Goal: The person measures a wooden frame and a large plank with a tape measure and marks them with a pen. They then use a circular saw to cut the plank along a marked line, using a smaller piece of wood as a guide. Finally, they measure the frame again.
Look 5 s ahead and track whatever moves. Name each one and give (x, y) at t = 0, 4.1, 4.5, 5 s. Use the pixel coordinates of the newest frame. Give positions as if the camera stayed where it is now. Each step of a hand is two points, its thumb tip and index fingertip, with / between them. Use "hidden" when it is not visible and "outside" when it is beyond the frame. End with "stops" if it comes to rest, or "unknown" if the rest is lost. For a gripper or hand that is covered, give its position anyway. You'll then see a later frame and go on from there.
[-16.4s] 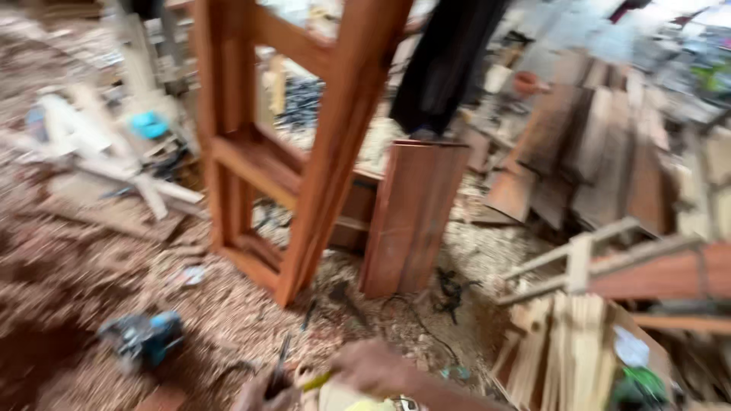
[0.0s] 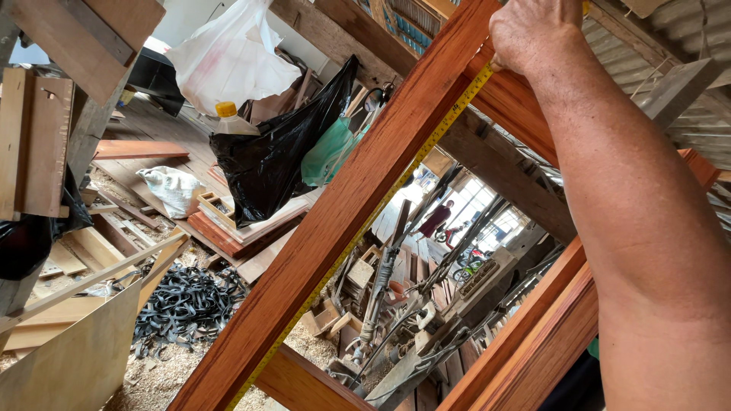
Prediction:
yellow tape measure: (485, 75) outside hidden hidden
right hand: (493, 70)/(513, 45) outside unknown

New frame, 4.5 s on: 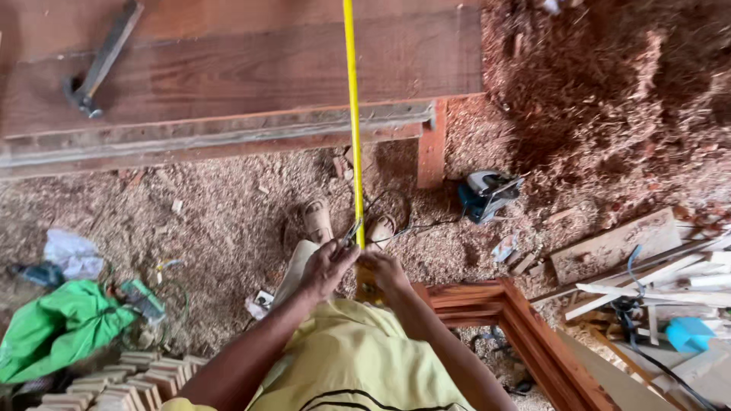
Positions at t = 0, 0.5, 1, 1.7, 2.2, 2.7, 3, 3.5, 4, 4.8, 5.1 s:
yellow tape measure: (367, 280) (271, 245) (184, 247) (103, 218) (205, 119) (24, 190) (71, 208) (44, 169) (13, 136) (147, 167) (211, 219)
blue and silver pen: (349, 234) (262, 222) (182, 212) (140, 188) hidden hidden hidden hidden hidden hidden outside
left hand: (358, 249)/(350, 258) (270, 236)/(264, 232) (185, 219)/(188, 224) (127, 200)/(132, 209) outside (48, 162)/(63, 160) (67, 171)/(82, 172) unknown
right hand: (357, 259)/(357, 264) (266, 223)/(267, 224) (195, 221)/(200, 214) (252, 119)/(234, 121) (345, 88)/(341, 91) (318, 130)/(321, 125) (327, 133)/(313, 130) (295, 119)/(292, 118) (279, 105)/(277, 105) (177, 111)/(172, 121) (227, 203)/(234, 179)

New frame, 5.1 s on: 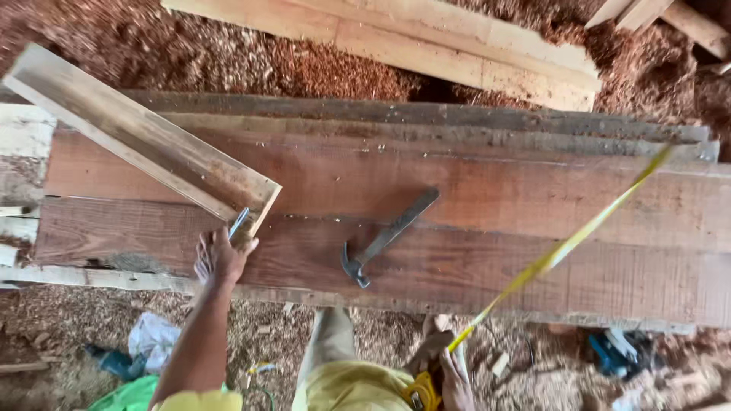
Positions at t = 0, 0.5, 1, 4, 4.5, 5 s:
yellow tape measure: (423, 392) (389, 394) outside hidden hidden hidden
blue and silver pen: (238, 224) (249, 159) hidden (359, 344) outside outside
pale L-shaped wooden guide: (148, 139) (217, 122) (282, 24) (380, 183) stops
large reddish-brown plank: (394, 223) (394, 223) (394, 223) (428, 324) outside (504, 403)
left hand: (255, 243)/(230, 232) (261, 176)/(236, 164) (353, 152)/(361, 135) (398, 355)/(387, 353) outside outside
right hand: (440, 375)/(446, 347) (423, 358)/(414, 363) (443, 398)/(436, 391) unknown

